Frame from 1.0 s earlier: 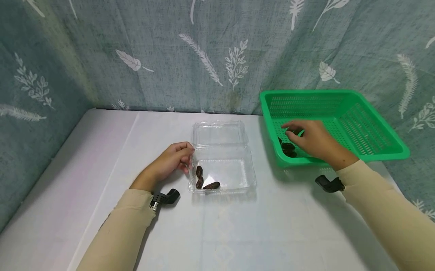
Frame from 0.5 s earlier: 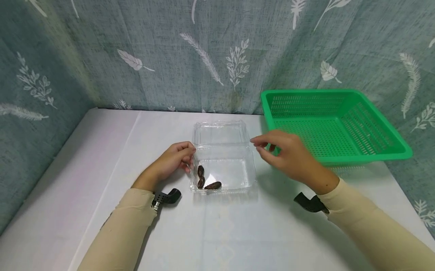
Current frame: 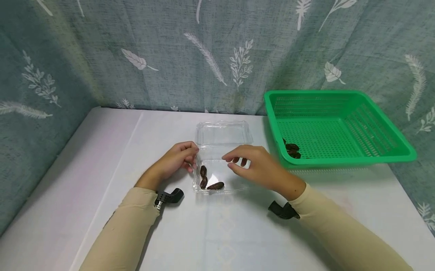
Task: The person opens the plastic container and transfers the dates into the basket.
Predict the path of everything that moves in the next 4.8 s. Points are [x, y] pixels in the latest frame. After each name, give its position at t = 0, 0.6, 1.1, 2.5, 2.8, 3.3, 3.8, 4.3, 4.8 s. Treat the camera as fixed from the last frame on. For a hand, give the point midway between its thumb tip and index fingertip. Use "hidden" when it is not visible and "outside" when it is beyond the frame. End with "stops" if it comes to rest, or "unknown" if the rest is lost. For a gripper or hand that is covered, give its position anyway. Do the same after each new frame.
dark brown date: [216, 186] [216, 186] [216, 186] [217, 181] [217, 171] [234, 144] [261, 123] [280, 114] [291, 117]
right hand: [220, 162] [207, 174] [208, 184] [212, 181] [213, 171] [230, 147] [257, 126] [274, 115] [286, 120]

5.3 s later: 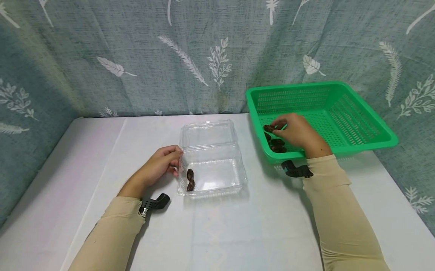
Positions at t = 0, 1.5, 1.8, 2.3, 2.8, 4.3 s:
right hand: [265, 130] [243, 119] [226, 130] [197, 163] [185, 179] [189, 186]

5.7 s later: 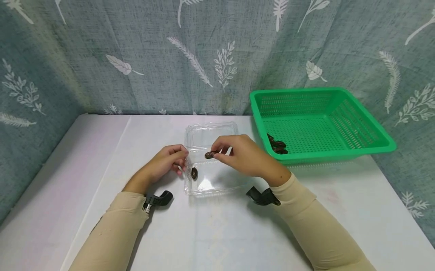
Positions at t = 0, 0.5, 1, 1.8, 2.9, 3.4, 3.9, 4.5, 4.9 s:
dark brown date: [209, 155] [227, 137] [249, 121] [274, 129] [274, 137] [274, 139] hidden hidden hidden
right hand: [208, 156] [225, 139] [246, 123] [271, 129] [271, 132] [267, 120] [246, 120] [220, 140] [211, 150]

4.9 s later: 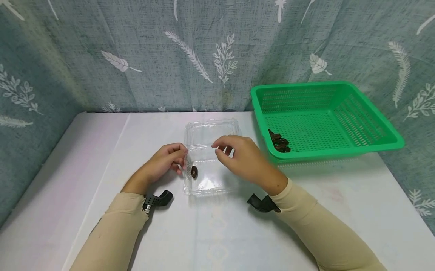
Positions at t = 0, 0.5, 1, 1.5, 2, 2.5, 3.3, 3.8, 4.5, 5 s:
dark brown date: [194, 172] [194, 172] [194, 172] [194, 172] [194, 172] [195, 179] [196, 186] [198, 186] [197, 179] [206, 157]
right hand: [210, 149] [201, 160] [198, 166] [195, 170] [191, 172] [192, 177] [193, 186] [195, 185] [195, 178] [203, 157]

